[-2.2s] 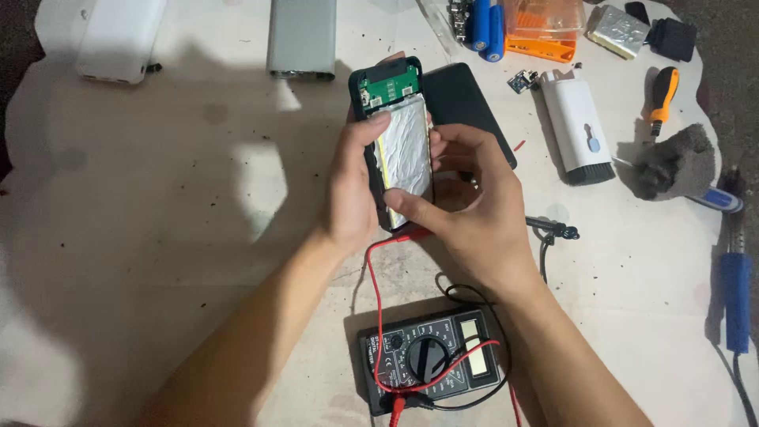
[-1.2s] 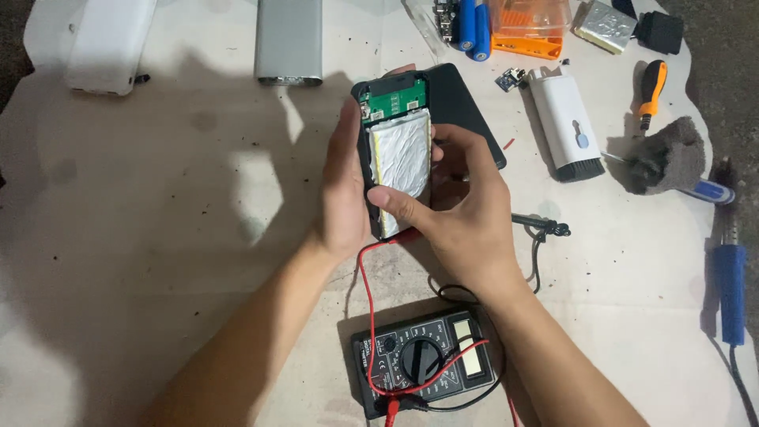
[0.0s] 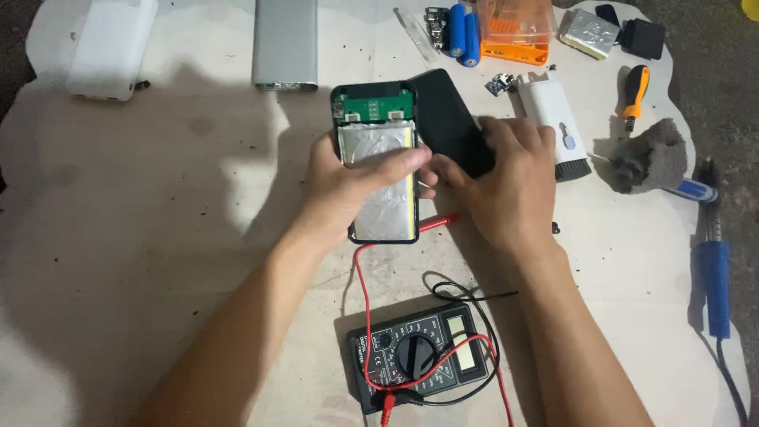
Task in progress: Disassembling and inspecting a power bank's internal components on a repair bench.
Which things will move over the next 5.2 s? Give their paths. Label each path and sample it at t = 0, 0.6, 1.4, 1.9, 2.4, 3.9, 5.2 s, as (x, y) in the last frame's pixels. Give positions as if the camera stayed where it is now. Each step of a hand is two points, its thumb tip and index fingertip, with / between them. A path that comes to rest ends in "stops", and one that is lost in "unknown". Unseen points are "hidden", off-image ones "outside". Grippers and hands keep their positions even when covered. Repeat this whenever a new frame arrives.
black power bank body with battery and circuit board: (378, 163) (379, 157) (351, 146) (351, 144) (350, 144) (409, 160) (412, 160)
black textured power bank cover: (453, 122) (483, 88) (371, 137) (372, 137) (373, 135) (411, 150) (412, 148)
left hand: (425, 162)/(424, 156) (384, 124)/(414, 122) (333, 94)/(398, 125) (369, 110)/(376, 97) (380, 112)/(380, 95) (387, 172)/(372, 136) (376, 137)/(372, 152)
right hand: (441, 158)/(480, 122) (469, 130)/(508, 92) (359, 204)/(409, 133) (364, 200)/(406, 134) (367, 200)/(408, 134) (425, 187)/(440, 136) (495, 114)/(449, 101)

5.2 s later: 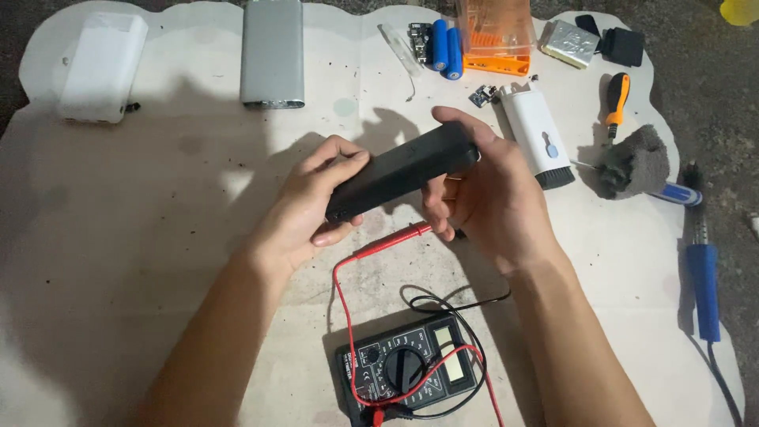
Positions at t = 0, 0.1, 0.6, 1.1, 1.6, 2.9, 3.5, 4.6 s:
black power bank body with battery and circuit board: (401, 176) (398, 174) (405, 151) (403, 180) (421, 189) (401, 165) (399, 160) (425, 178)
black textured power bank cover: (401, 164) (398, 168) (405, 146) hidden hidden hidden hidden hidden
left hand: (365, 153)/(362, 168) (363, 150)/(355, 158) (365, 149)/(366, 128) (413, 204)/(398, 156) (421, 204)/(418, 169) (381, 183)/(369, 129) (349, 174)/(367, 141) (413, 186)/(415, 197)
right hand: (478, 131)/(435, 117) (457, 138)/(432, 116) (429, 168)/(455, 129) (409, 189)/(409, 161) (411, 198)/(403, 145) (416, 191)/(418, 155) (430, 174)/(418, 144) (446, 159)/(452, 113)

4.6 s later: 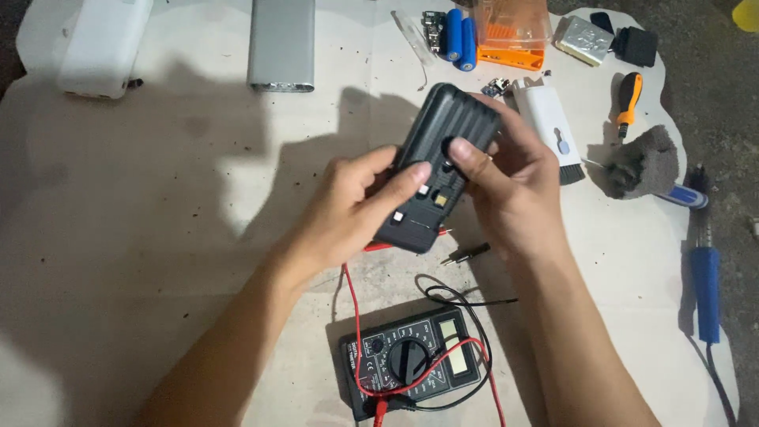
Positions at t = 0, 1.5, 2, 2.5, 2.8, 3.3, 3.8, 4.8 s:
black power bank body with battery and circuit board: (436, 168) (409, 183) (410, 183) (409, 179) (405, 178) (396, 171) (340, 133) (355, 146)
red multimeter probe: (379, 246) hidden hidden hidden hidden hidden (392, 236) (422, 246)
left hand: (425, 176)/(425, 188) (418, 150)/(421, 159) (417, 147)/(423, 155) (415, 147)/(423, 149) (379, 125)/(412, 123) (384, 118)/(407, 141) (376, 105)/(341, 90) (372, 122)/(346, 97)

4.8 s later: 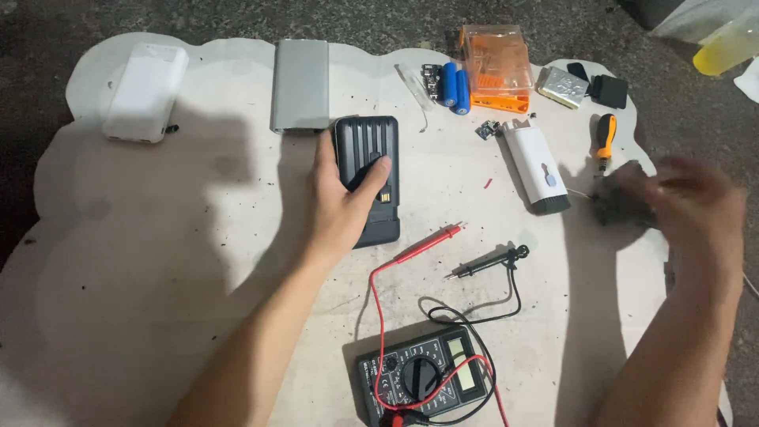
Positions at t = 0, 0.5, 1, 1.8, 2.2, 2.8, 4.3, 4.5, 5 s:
black power bank body with battery and circuit board: (368, 181) (399, 208) (395, 205) (391, 210) (396, 212) (389, 207) (386, 202) (386, 211) (350, 196)
gray cleaning cloth: (624, 196) (431, 196) (426, 156) (394, 192) (407, 182) (379, 262) (435, 211) (435, 213) (427, 210)
left hand: (383, 161)/(359, 140) (376, 161)/(401, 144) (372, 155)/(394, 140) (374, 150)/(390, 142) (388, 146)/(386, 142) (362, 151)/(411, 175) (381, 145)/(386, 140) (392, 162)/(387, 144) (356, 154)/(370, 150)
right hand: (628, 180)/(653, 169) (449, 179)/(453, 172) (435, 161)/(436, 137) (396, 195)/(399, 186) (410, 176)/(418, 173) (369, 268)/(381, 254) (437, 205)/(448, 195) (436, 204)/(445, 194) (430, 204)/(439, 195)

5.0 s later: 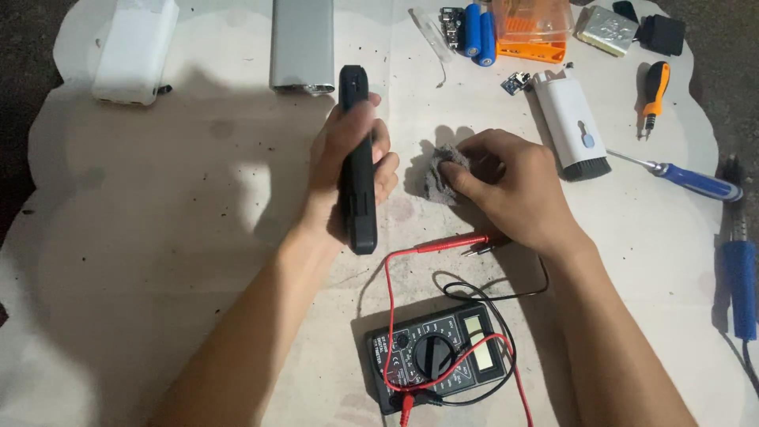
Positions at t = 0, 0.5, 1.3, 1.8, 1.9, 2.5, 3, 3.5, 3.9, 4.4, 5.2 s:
black power bank body with battery and circuit board: (358, 160) (392, 172) (411, 192) (377, 160) (376, 159) (392, 171) (390, 169) (412, 201) (405, 200) (419, 203) (415, 202)
black textured power bank cover: hidden (398, 172) (413, 194) (381, 160) (381, 159) (395, 171) (393, 169) hidden hidden hidden hidden
gray cleaning cloth: (446, 174) (463, 135) (448, 142) (453, 158) stops
white cleaning brush with black bristles: (572, 125) (572, 125) (572, 125) (572, 125) (572, 125) (562, 86) (487, 159) (517, 150) (533, 177) (568, 173) (583, 154)
left hand: (364, 110)/(380, 106) (374, 106)/(420, 98) (401, 133)/(414, 157) (369, 107)/(376, 118) (365, 104)/(386, 111) (352, 101)/(424, 110) (349, 97)/(417, 99) (387, 120)/(430, 89) (382, 115)/(412, 126) (402, 128)/(419, 134) (398, 127)/(414, 130)
right hand: (448, 169)/(459, 160) (458, 144)/(471, 120) (435, 146)/(444, 139) (437, 168)/(433, 149) (439, 169)/(436, 144) (549, 109)/(573, 80) (443, 180)/(459, 136) (490, 155)/(499, 123) (497, 176)/(509, 141) (516, 169)/(539, 133) (551, 154)/(562, 130)

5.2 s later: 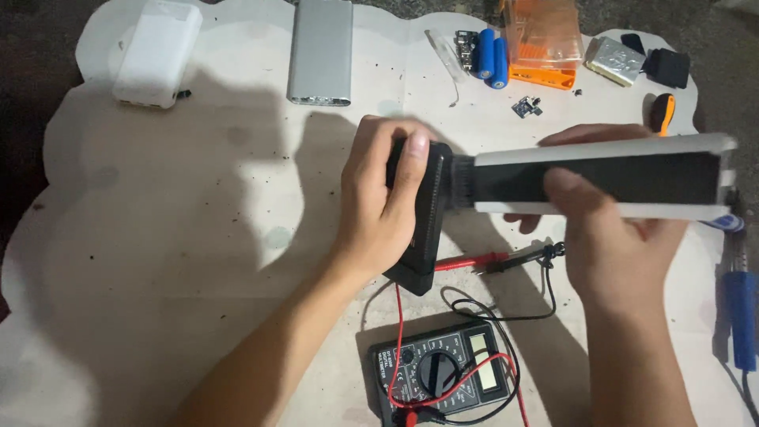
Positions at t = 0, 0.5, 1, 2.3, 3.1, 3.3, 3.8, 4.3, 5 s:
black power bank body with battery and circuit board: (425, 216) (421, 217) (415, 212) (407, 210) (415, 215) (413, 211) (407, 213) (403, 222) (396, 220)
white cleaning brush with black bristles: (591, 178) (564, 179) (555, 175) (549, 185) (554, 193) (569, 177) (508, 201) (466, 273) (485, 214)
left hand: (413, 142)/(426, 146) (408, 142)/(419, 144) (396, 136)/(409, 140) (394, 127)/(398, 138) (408, 140)/(405, 140) (417, 142)/(406, 124) (405, 127)/(402, 143) (387, 121)/(419, 153) (369, 116)/(417, 157)
right hand: (558, 175)/(570, 154) (525, 176)/(542, 138) (503, 180)/(527, 137) (500, 175)/(527, 144) (495, 185)/(524, 153) (513, 169)/(541, 146) (453, 205)/(483, 165) (439, 298)/(428, 247) (439, 225)/(452, 185)

